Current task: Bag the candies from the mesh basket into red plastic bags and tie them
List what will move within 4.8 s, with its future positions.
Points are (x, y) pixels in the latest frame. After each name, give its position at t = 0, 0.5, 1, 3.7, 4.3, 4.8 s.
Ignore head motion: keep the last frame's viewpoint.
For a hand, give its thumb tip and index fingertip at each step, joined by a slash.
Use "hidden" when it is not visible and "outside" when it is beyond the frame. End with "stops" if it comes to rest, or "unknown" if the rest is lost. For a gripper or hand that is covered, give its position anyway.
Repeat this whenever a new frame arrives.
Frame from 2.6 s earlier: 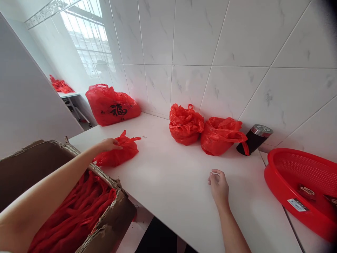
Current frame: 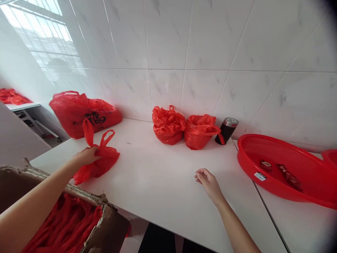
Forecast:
red plastic bag of candies: (97, 162) (107, 156) stops
red plastic bag: hidden hidden hidden (247, 148) (217, 154) (220, 148)
crumpled red plastic bag: hidden hidden hidden (258, 125) (187, 165) (156, 164)
left hand: (102, 154)/(98, 153) (155, 151)/(153, 142) (198, 142)/(186, 134) (195, 131)/(192, 123) (184, 167)/(185, 164) (155, 163)/(152, 163)
right hand: (197, 172)/(197, 174) (216, 123)/(216, 118) (202, 144)/(203, 138) (294, 146)/(296, 152) (227, 164)/(225, 154) (238, 162)/(233, 156)

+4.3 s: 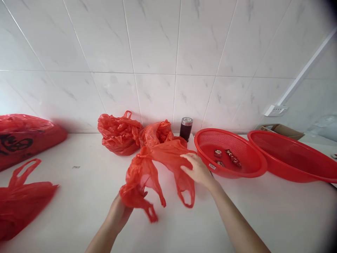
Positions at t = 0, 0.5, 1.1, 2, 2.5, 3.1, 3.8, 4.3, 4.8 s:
red plastic bag: (174, 158) (177, 151) (195, 185) (193, 243) (187, 213) (165, 219) (169, 248) (164, 240) (174, 220)
crumpled red plastic bag: (140, 181) (95, 196) (165, 139) (173, 144) stops
handful of red wrapped candies: (219, 157) (219, 157) (219, 157) (219, 157) (219, 157) (219, 157) (219, 157) (221, 174) (167, 211)
left hand: (137, 184)/(141, 180) (95, 194)/(93, 194) (175, 143)/(180, 139) (170, 206)/(173, 206) (147, 212)/(161, 189) (138, 207)/(141, 178) (137, 225)/(140, 190) (135, 223)/(133, 190) (151, 215)/(147, 185)
right hand: (183, 166)/(181, 156) (192, 160)/(188, 156) (207, 198)/(204, 184) (194, 245)/(204, 248) (211, 202)/(202, 188) (193, 235)/(171, 218) (218, 175)/(215, 159) (222, 181)/(219, 176) (173, 220)/(165, 210)

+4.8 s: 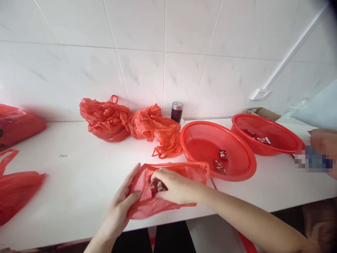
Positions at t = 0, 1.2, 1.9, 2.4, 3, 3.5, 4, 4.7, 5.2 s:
red plastic bag: (163, 191) (163, 195) (165, 193) (155, 193) (131, 191) (122, 185) (114, 205) (109, 193) (130, 194)
handful of red wrapped candies: (158, 186) (155, 189) (156, 187) (151, 191) hidden hidden hidden hidden hidden
handful of red candy packets: (221, 162) (219, 165) (202, 153) (175, 186) hidden hidden hidden hidden hidden
left hand: (142, 189)/(138, 166) (136, 195)/(133, 175) (140, 193)/(135, 172) (135, 193)/(131, 171) (89, 170)/(81, 173) (79, 165)/(63, 176) (130, 175)/(136, 152) (124, 174)/(128, 176) (126, 167)/(135, 156)
right hand: (163, 191)/(155, 184) (217, 168)/(213, 163) (192, 156)/(192, 152) (178, 185)/(168, 175) (204, 160)/(192, 163) (195, 138)/(184, 143) (135, 143)/(116, 156) (124, 161)/(117, 156) (143, 156)/(138, 159)

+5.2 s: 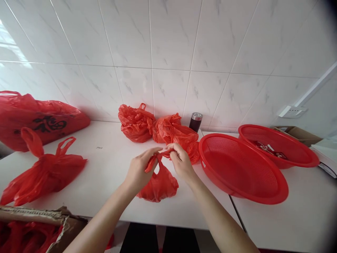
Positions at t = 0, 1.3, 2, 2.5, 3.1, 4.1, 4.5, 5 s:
red plastic bag: (157, 183) (153, 177) (152, 174) (150, 178) (135, 172) (64, 178) stops
red plastic bag: (192, 154) (192, 154) (192, 154) (192, 154) (192, 154) (192, 154) (183, 170) (173, 178)
left hand: (155, 160)/(163, 153) (141, 168)/(142, 170) (141, 166)/(143, 167) (127, 170)/(128, 177) (138, 160)/(136, 163) (166, 164)/(165, 155) (171, 176)/(176, 170) (158, 180)/(161, 178)
right hand: (170, 154)/(165, 156) (168, 161)/(169, 163) (167, 160)/(167, 158) (178, 153)/(175, 153) (179, 150)/(179, 150) (186, 163)/(186, 155) (182, 190)/(180, 190) (169, 187)/(164, 186)

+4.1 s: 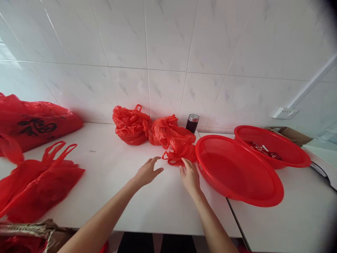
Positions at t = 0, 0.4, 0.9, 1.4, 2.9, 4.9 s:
red plastic bag: (180, 155) (181, 174) (171, 185) (153, 188) (153, 192) (174, 199)
left hand: (162, 168)/(161, 158) (167, 180)/(173, 174) (153, 185)/(157, 182) (128, 175)/(130, 169) (131, 189)/(137, 174) (139, 192)/(142, 182)
right hand: (183, 166)/(183, 158) (178, 194)/(176, 194) (166, 192)/(159, 192) (183, 209)/(177, 207) (186, 208)/(176, 209) unknown

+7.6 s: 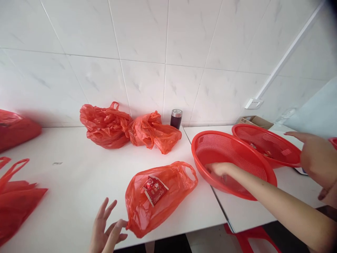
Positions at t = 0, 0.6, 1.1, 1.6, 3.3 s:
red plastic bag: hidden (157, 195) (158, 196) (158, 196) (135, 193)

